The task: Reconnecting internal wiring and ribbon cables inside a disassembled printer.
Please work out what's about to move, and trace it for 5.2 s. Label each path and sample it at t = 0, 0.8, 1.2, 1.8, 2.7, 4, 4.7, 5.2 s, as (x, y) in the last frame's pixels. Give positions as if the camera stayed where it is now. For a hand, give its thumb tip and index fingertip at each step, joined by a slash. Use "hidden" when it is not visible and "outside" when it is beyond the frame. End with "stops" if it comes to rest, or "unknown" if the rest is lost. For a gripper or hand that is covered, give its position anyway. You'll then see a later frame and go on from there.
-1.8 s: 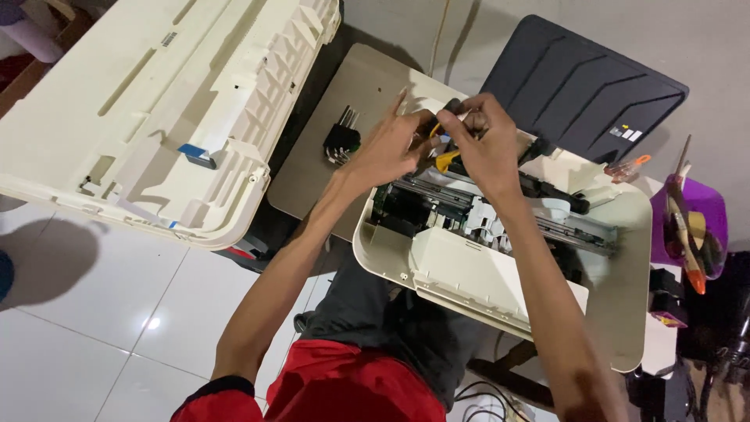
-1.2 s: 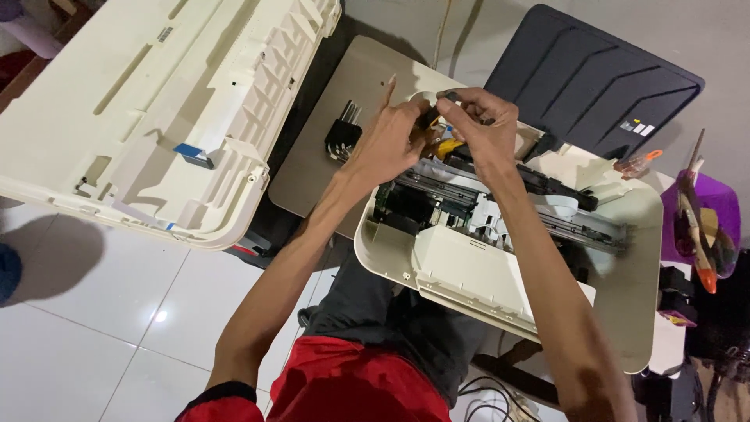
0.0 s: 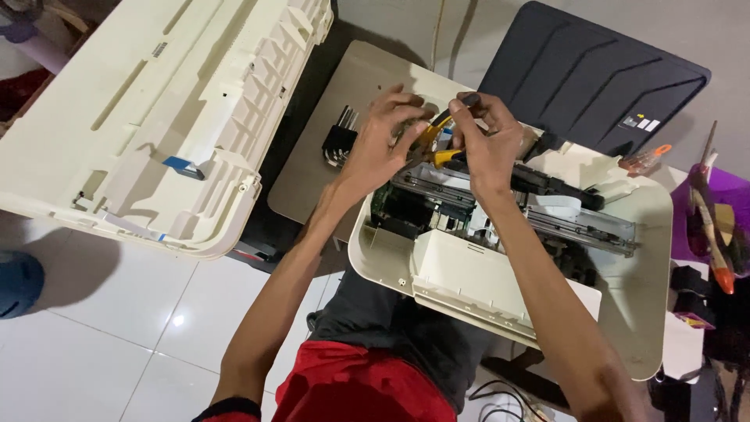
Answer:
yellow-handled pliers: (432, 143) (436, 148) (435, 150) (442, 147) (556, 228) (681, 332) (681, 327) (678, 336)
left hand: (421, 120)/(428, 116) (432, 144)/(436, 128) (427, 142)/(438, 130) (432, 138)/(443, 123) (535, 175)/(548, 182) (514, 142)/(533, 117) (506, 145)/(527, 122) (507, 149)/(527, 126)
right hand: (457, 102)/(459, 94) (439, 109)/(444, 101) (444, 108)/(446, 108) (453, 101)/(453, 102) (585, 194)/(570, 209) (668, 353)/(682, 347) (629, 342)/(638, 337) (623, 344)/(631, 331)

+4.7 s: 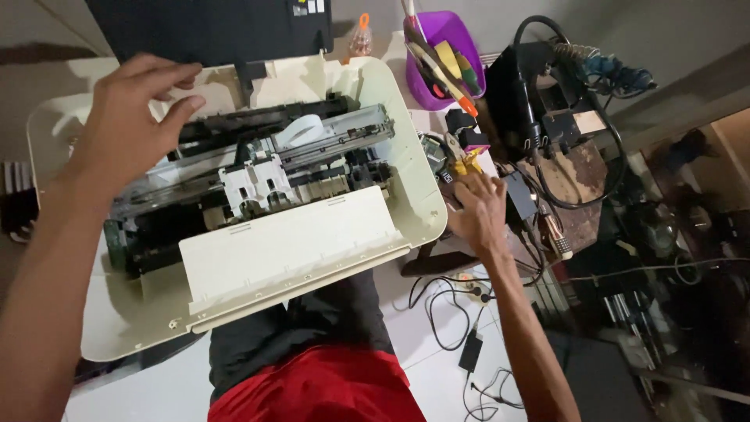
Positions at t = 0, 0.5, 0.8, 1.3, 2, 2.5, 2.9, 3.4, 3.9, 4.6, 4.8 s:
slim brown-handled hand tool: hidden hidden hidden (475, 128) (376, 62) (262, 69) (149, 105) (90, 145) (88, 146) (114, 141) (128, 140)
left hand: (198, 103)/(199, 66) (201, 107)/(203, 70) (200, 108)/(203, 72) (184, 88)/(180, 44) unknown
right hand: (448, 198)/(450, 191) (442, 205)/(443, 190) (451, 199)/(449, 197) (464, 167)/(461, 160) (342, 119)/(355, 93) (238, 117)/(240, 63) (145, 151)/(146, 126) (110, 167)/(90, 144) (108, 170)/(109, 162) (132, 171)/(136, 162) (164, 170)/(173, 163)

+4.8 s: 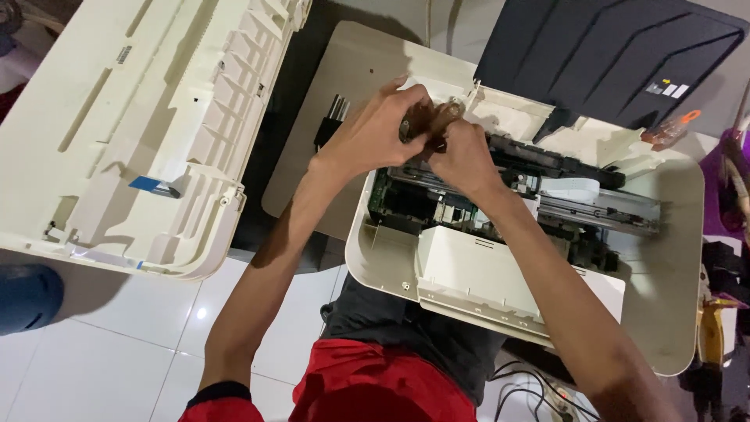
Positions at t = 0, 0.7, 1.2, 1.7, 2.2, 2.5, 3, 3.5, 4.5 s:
slim brown-handled hand tool: (441, 122) (429, 125) (429, 129) (423, 134) hidden hidden hidden hidden hidden
left hand: (423, 135)/(419, 121) (424, 133)/(418, 134) (423, 139)/(413, 140) (398, 129)/(409, 149) (398, 109)/(437, 110) (404, 96)/(404, 54) (392, 86)/(417, 77) (394, 92)/(415, 79) (383, 83)/(411, 74)
right hand: (434, 153)/(447, 152) (439, 145)/(436, 104) (434, 129)/(443, 125) (429, 149)/(439, 157) (415, 155)/(424, 171) (412, 159)/(416, 169) (413, 159)/(429, 177) (417, 155)/(429, 177) (416, 175)/(429, 189)

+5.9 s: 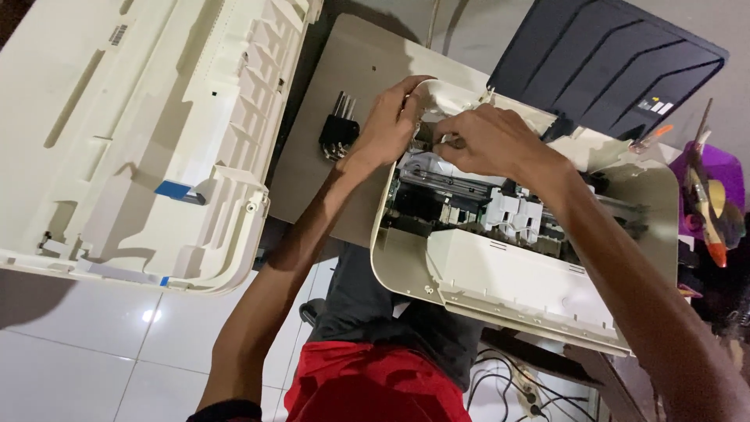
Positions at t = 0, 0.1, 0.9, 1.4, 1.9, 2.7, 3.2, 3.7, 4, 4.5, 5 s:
slim brown-handled hand tool: (443, 140) (443, 140) (427, 142) hidden hidden hidden (437, 133) (437, 132) (437, 131) (434, 130) hidden
right hand: (439, 151)/(448, 155) (439, 150)/(445, 151) (437, 149)/(442, 155) (433, 150)/(427, 152) (428, 154)/(421, 151) (424, 159)/(444, 153) (433, 145)/(428, 141) (434, 145)/(427, 144) (442, 146)/(426, 141) (440, 143)/(440, 136) (440, 158)/(431, 154)

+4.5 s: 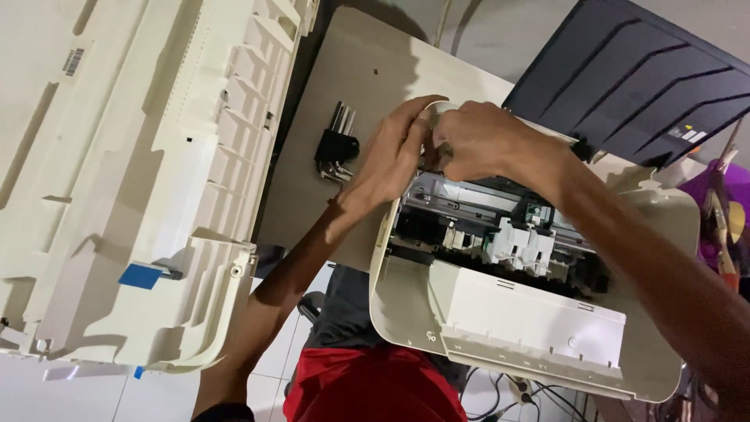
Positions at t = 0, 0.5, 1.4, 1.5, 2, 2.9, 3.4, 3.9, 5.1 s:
slim brown-handled hand tool: (441, 151) hidden hidden hidden hidden (429, 178) (440, 191) hidden (554, 218)
left hand: (417, 110)/(443, 98) (418, 108)/(446, 94) (423, 111)/(444, 95) (423, 111)/(446, 98) (421, 108)/(442, 93) (420, 111)/(439, 92) (418, 110)/(440, 93) (421, 112)/(439, 93) (416, 153)/(418, 162)
right hand: (446, 169)/(446, 156) (446, 187)/(437, 177) (440, 193)/(434, 205) (439, 191)/(435, 204) (437, 195)/(433, 193) (437, 188)/(434, 197) (443, 191)/(442, 209) (460, 186)/(449, 194) (548, 214)/(559, 213)

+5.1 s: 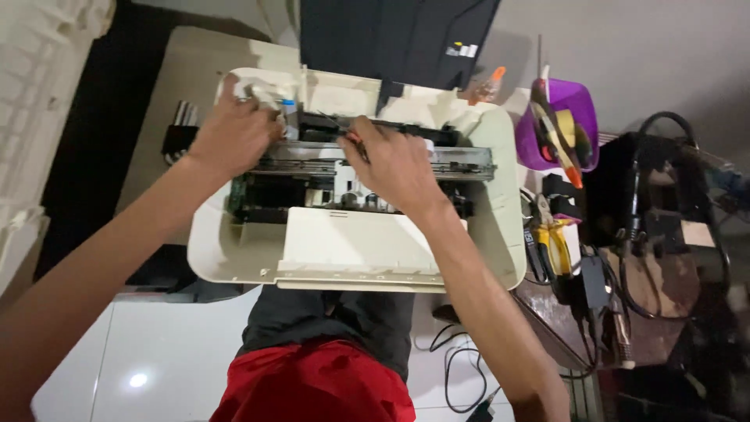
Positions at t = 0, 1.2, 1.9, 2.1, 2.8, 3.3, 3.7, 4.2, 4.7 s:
slim brown-handled hand tool: (354, 143) hidden (460, 165) (460, 159) (452, 146) (460, 152) (461, 151) (457, 142) (455, 146)
left hand: (253, 129)/(261, 138) (434, 188)/(426, 145) (418, 167)/(428, 144) (412, 147)/(417, 136) (413, 133)/(414, 126) (412, 164)/(413, 120) (425, 181)/(413, 95) (398, 136)/(409, 87) (390, 128)/(407, 89)
right hand: (344, 140)/(358, 138) (457, 183)/(455, 138) (449, 199)/(457, 152) (446, 189)/(454, 147) (441, 175)/(447, 136) (442, 180)/(462, 142) (455, 181)/(457, 142) (453, 170)/(450, 131) (447, 173)/(446, 134)

